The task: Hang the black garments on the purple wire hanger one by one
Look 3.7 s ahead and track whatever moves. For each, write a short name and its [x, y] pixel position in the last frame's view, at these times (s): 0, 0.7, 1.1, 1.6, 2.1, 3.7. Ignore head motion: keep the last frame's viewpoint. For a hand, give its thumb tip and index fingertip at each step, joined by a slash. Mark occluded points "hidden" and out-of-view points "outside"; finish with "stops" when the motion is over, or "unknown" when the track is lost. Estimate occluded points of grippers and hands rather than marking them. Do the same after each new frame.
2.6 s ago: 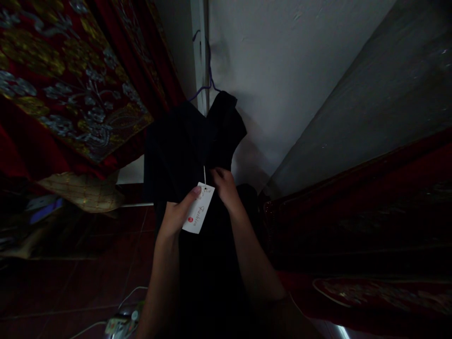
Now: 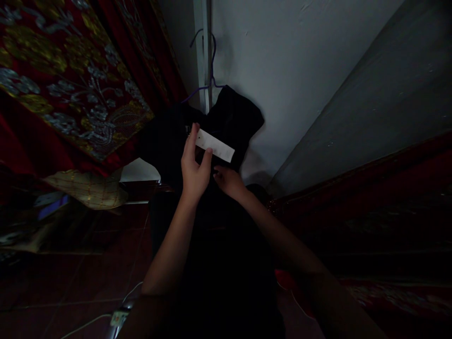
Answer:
black short-sleeved dress: [210, 193] [208, 193] [210, 195] [212, 195] [213, 193] [199, 186]
left hand: [211, 147]/[201, 127] [197, 185]/[193, 166] [209, 187]/[210, 190] [210, 191]/[209, 198] [213, 187]/[214, 190] unknown
right hand: [215, 176]/[213, 170] [209, 191]/[213, 191] [210, 186]/[211, 178] [214, 182]/[215, 185] [214, 181]/[216, 189] [205, 170]/[209, 175]

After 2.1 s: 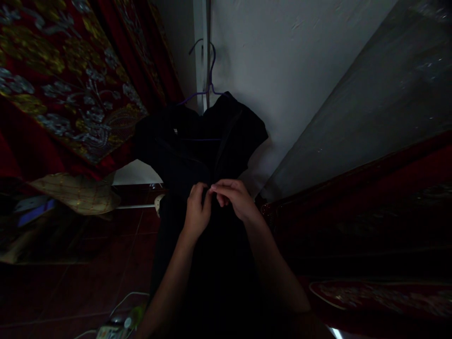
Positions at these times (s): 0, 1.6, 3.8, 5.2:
black short-sleeved dress: [210, 198] [196, 191] [211, 211] [204, 206]
right hand: [211, 186]/[213, 193] [202, 174]/[206, 179] [244, 131]/[254, 142] [227, 143]/[231, 153]

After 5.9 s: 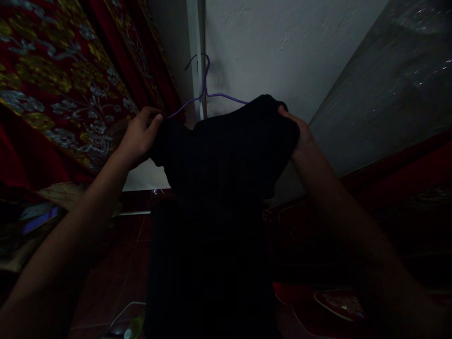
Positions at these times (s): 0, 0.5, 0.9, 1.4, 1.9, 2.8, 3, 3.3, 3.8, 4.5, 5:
purple wire hanger: [205, 108] [204, 111] [218, 90] [168, 166] [170, 134] [195, 116] stops
black short-sleeved dress: [220, 193] [215, 194] [219, 184] [186, 224] [194, 206] [208, 199] [206, 201] [206, 203] [206, 203] [202, 193] [204, 196]
left hand: [162, 118]/[165, 114] [160, 117]/[162, 114] [168, 98]/[168, 82] [182, 160]/[196, 174] [143, 124]/[138, 112] [202, 201]/[203, 197] [207, 205]/[193, 185] [204, 209]/[205, 203] [206, 209]/[208, 208] [210, 205]/[213, 205] [204, 126]/[203, 129]

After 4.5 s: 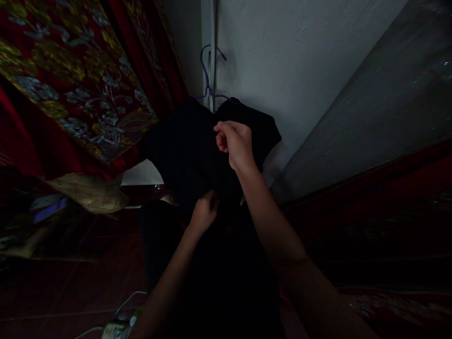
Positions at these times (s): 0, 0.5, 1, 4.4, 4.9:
black short-sleeved dress: [210, 188] [214, 190] [210, 189] [219, 192] [219, 187]
left hand: [217, 201]/[220, 200] [216, 119]/[215, 122] unknown
right hand: [217, 117]/[216, 129] [218, 126]/[219, 135] [212, 171]/[212, 179] unknown

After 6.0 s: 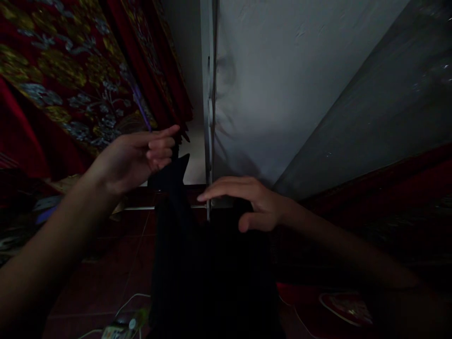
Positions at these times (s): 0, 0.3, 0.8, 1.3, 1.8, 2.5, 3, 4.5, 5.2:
purple wire hanger: [150, 134] [168, 167] [240, 89] [219, 109] stops
black short-sleeved dress: [180, 212] [192, 216] [225, 186] [222, 193] [217, 199] [217, 199] [218, 192] [218, 192] [217, 189]
left hand: [165, 138]/[179, 130] [178, 171]/[179, 178] [160, 136]/[162, 122] [206, 185]/[203, 184] [216, 194]/[215, 191] [216, 196]/[220, 194] [204, 123]/[201, 125] [201, 136]/[197, 139] [208, 139]/[208, 139]
right hand: [233, 231]/[204, 201] [231, 155]/[227, 145] [291, 109]/[282, 119] [278, 121]/[272, 129] [224, 197]/[228, 187] [218, 201]/[226, 207] [211, 203]/[220, 213] [206, 126]/[211, 134] [218, 95]/[222, 113]

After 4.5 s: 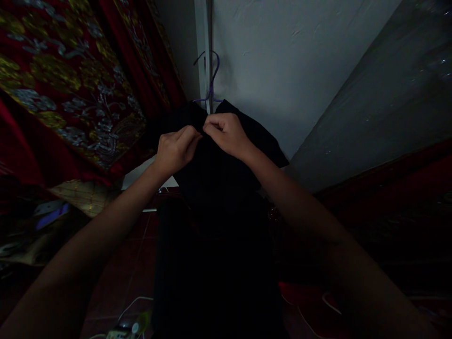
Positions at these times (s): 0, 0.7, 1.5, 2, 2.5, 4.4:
black short-sleeved dress: [217, 193] [216, 190] [227, 191] [200, 192] [208, 214] [214, 197]
left hand: [199, 137]/[195, 141] [206, 140]/[206, 140] [200, 125]/[186, 114] [163, 132]/[168, 142] [212, 199]/[213, 188] [153, 161]/[155, 165]
right hand: [203, 127]/[208, 135] [215, 96]/[220, 113] [271, 145]/[263, 149] [241, 170]/[245, 165] unknown

